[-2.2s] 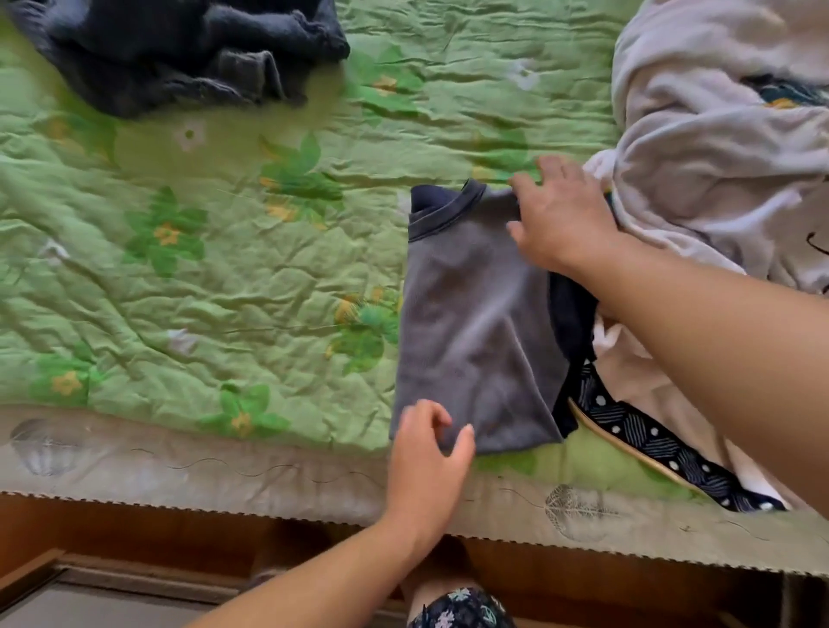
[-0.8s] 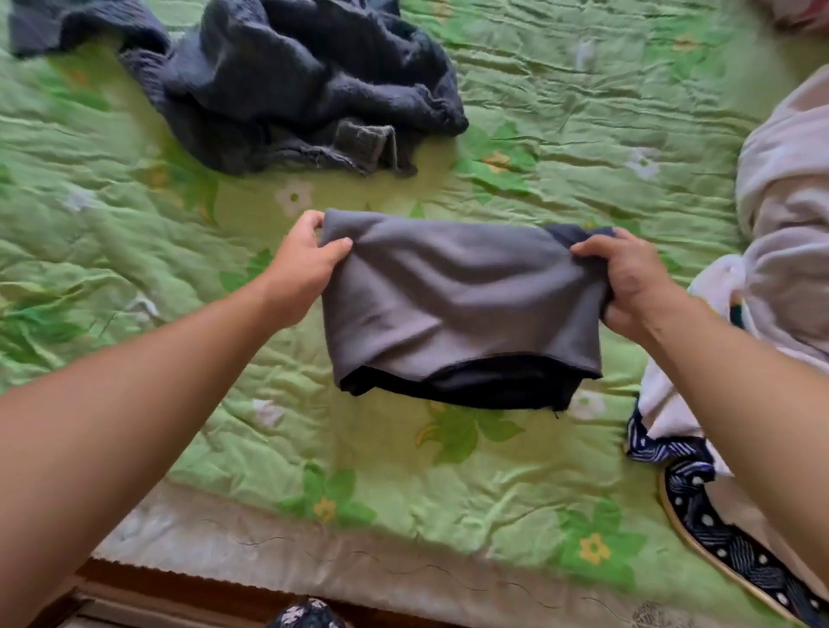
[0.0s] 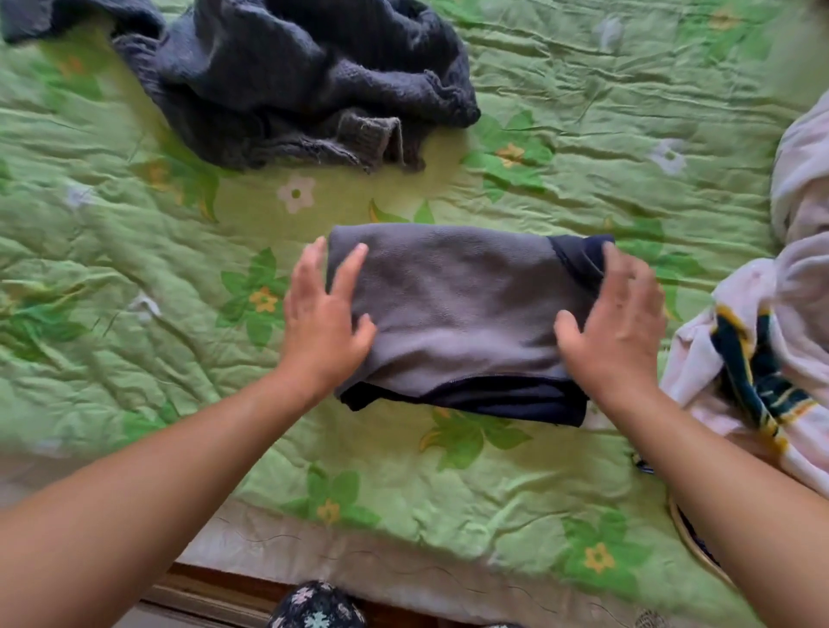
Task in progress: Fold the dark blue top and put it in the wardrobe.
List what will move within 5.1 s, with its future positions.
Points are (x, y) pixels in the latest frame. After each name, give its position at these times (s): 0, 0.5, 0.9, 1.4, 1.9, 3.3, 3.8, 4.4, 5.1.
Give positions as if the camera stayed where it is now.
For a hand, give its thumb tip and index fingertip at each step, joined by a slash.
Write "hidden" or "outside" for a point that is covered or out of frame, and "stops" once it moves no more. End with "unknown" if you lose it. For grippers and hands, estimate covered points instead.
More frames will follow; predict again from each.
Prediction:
gray and dark blue top: (466, 321) (467, 315) (469, 320) (474, 459) hidden hidden hidden hidden hidden
left hand: (367, 318)/(356, 246) (417, 318)/(414, 256) (377, 323)/(378, 282) (263, 417)/(265, 299) unknown
right hand: (560, 316)/(603, 254) (498, 313)/(512, 255) (552, 340)/(565, 297) (647, 450)/(605, 318) unknown

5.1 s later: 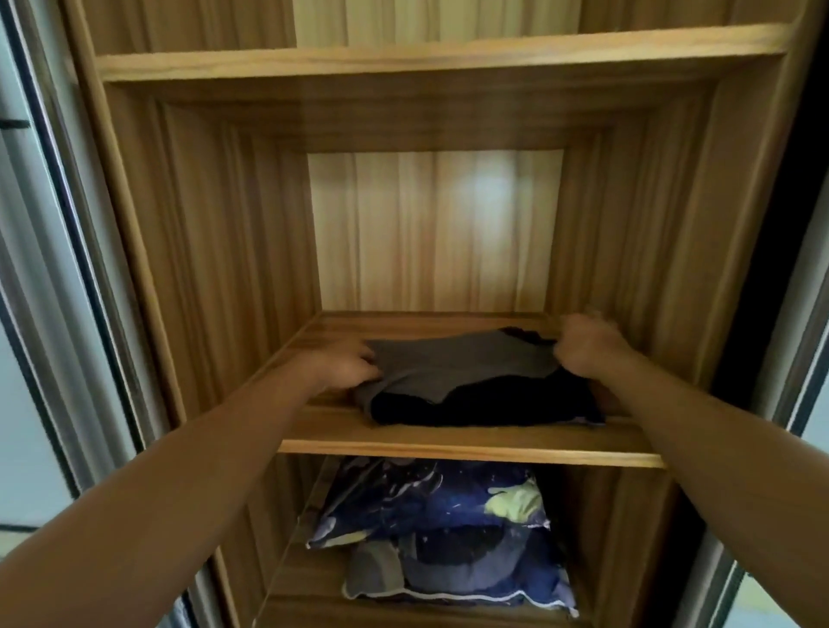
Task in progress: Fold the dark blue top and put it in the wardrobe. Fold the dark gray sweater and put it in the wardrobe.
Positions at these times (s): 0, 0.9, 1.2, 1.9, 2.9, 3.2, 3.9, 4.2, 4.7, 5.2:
gray and dark blue top: (473, 377) (381, 358) (368, 351) (350, 333) (334, 343) (334, 343) hidden hidden hidden hidden
left hand: (382, 368)/(378, 360) (363, 361)/(348, 362) (351, 357)/(347, 349) (330, 339)/(326, 332) (157, 496)/(141, 492) outside unknown
right hand: (559, 340)/(559, 343) (398, 344)/(411, 341) (378, 355)/(385, 361) (360, 334)/(370, 331) (290, 434)/(302, 427) outside/(91, 586) unknown

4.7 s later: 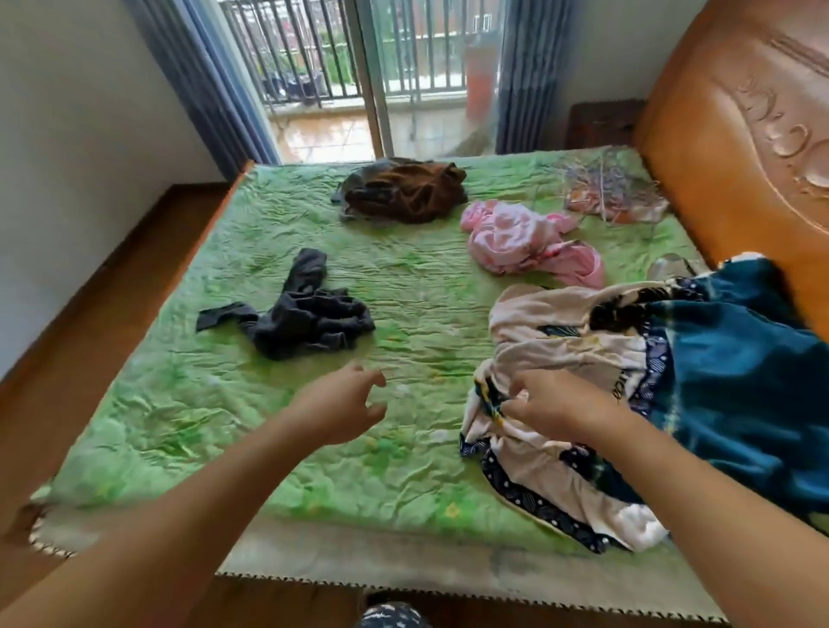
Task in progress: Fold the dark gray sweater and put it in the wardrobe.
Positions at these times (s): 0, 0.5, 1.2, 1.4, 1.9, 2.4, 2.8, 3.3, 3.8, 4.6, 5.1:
left hand: (392, 403)/(389, 379) (211, 376)/(215, 361) outside outside outside outside outside outside (55, 237)/(77, 235) (234, 252)/(246, 256) (299, 273)/(309, 280)
right hand: (504, 402)/(517, 406) (282, 351)/(300, 348) (31, 384)/(49, 372) outside outside outside outside outside (67, 273)/(86, 282) (218, 289)/(229, 295) (266, 326)/(274, 325)

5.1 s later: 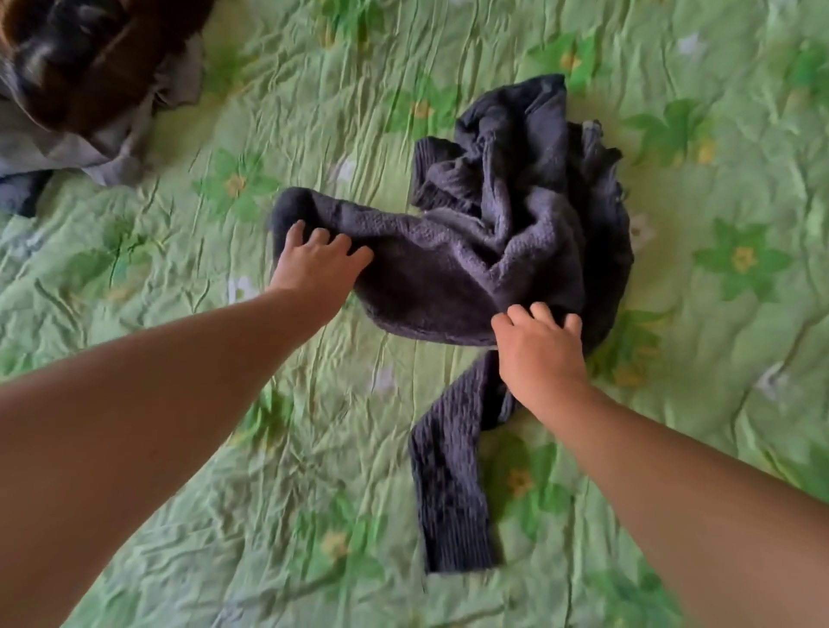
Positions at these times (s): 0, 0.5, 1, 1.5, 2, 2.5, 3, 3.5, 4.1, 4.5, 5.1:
dark gray knit sweater: (486, 253) (469, 249) hidden hidden hidden hidden hidden hidden hidden hidden hidden
left hand: (337, 274)/(363, 249) (124, 263)/(81, 50) unknown
right hand: (517, 342)/(503, 330) outside unknown

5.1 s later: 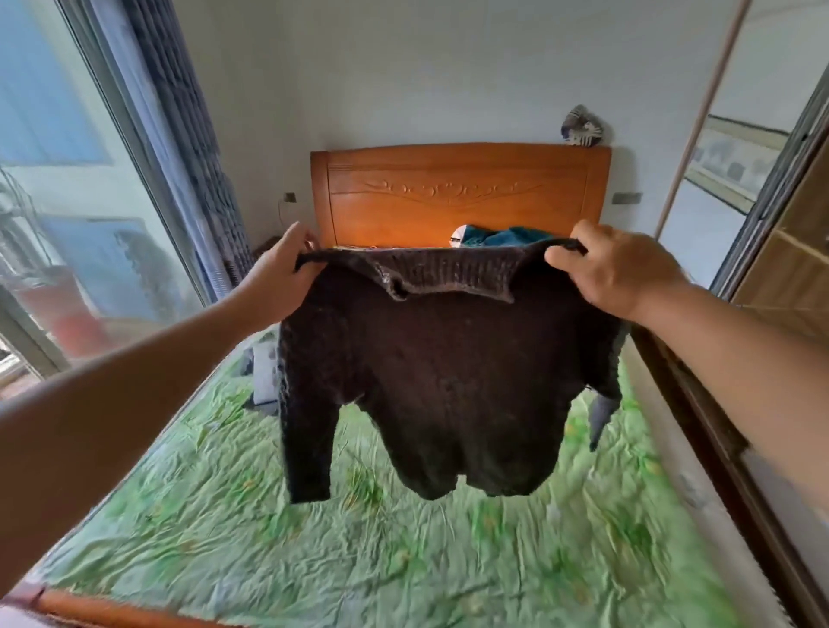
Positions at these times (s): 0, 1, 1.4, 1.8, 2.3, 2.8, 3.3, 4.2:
dark gray knit sweater: (453, 363) (477, 438) (466, 420) (468, 455) (468, 455) (463, 456) (463, 460) (472, 465)
left hand: (320, 261)/(319, 252) (379, 386)/(401, 353) (392, 362)/(421, 345) (439, 412)/(442, 396) (443, 437)/(442, 419) (368, 483)/(368, 476) (435, 465)/(442, 462) (427, 428)/(428, 432)
right hand: (550, 256)/(572, 260) (544, 398)/(529, 346) (529, 375)/(506, 348) (482, 418)/(485, 400) (479, 437)/(485, 420) (400, 480)/(401, 480) (435, 462)/(435, 475) (454, 478)/(468, 489)

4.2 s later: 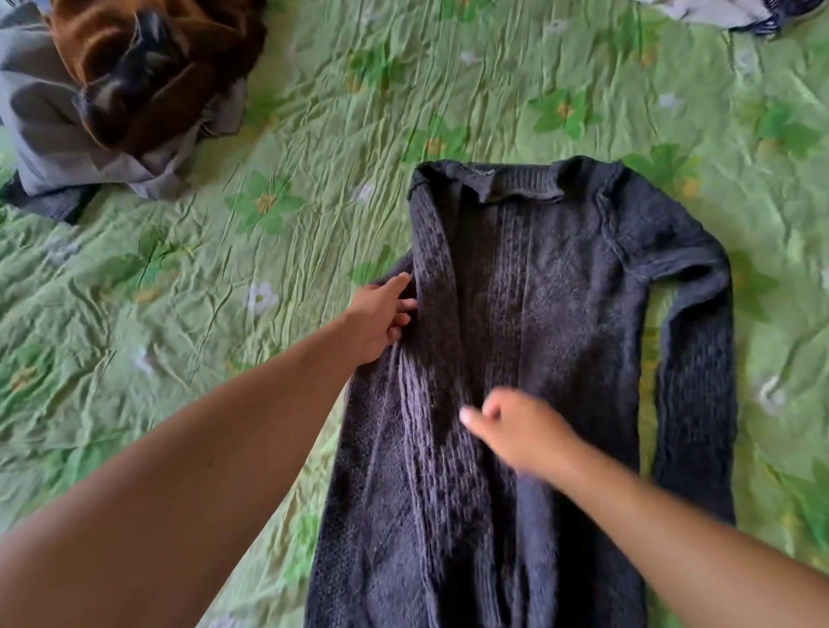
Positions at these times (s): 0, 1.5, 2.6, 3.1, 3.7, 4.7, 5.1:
dark gray knit sweater: (505, 382) (477, 344) (481, 402) (517, 419) (483, 415) (496, 402) (501, 357)
left hand: (406, 277)/(407, 286) (372, 273)/(355, 231) (651, 447)/(670, 426) (606, 424)/(593, 395) (530, 491)/(531, 473) (531, 348)/(518, 348) (587, 209)/(591, 193)
right hand: (459, 412)/(488, 431) (414, 206)/(430, 176) (692, 474)/(706, 475) (586, 516)/(568, 479) (593, 606)/(610, 596) (581, 399)/(579, 414) (609, 262)/(595, 265)

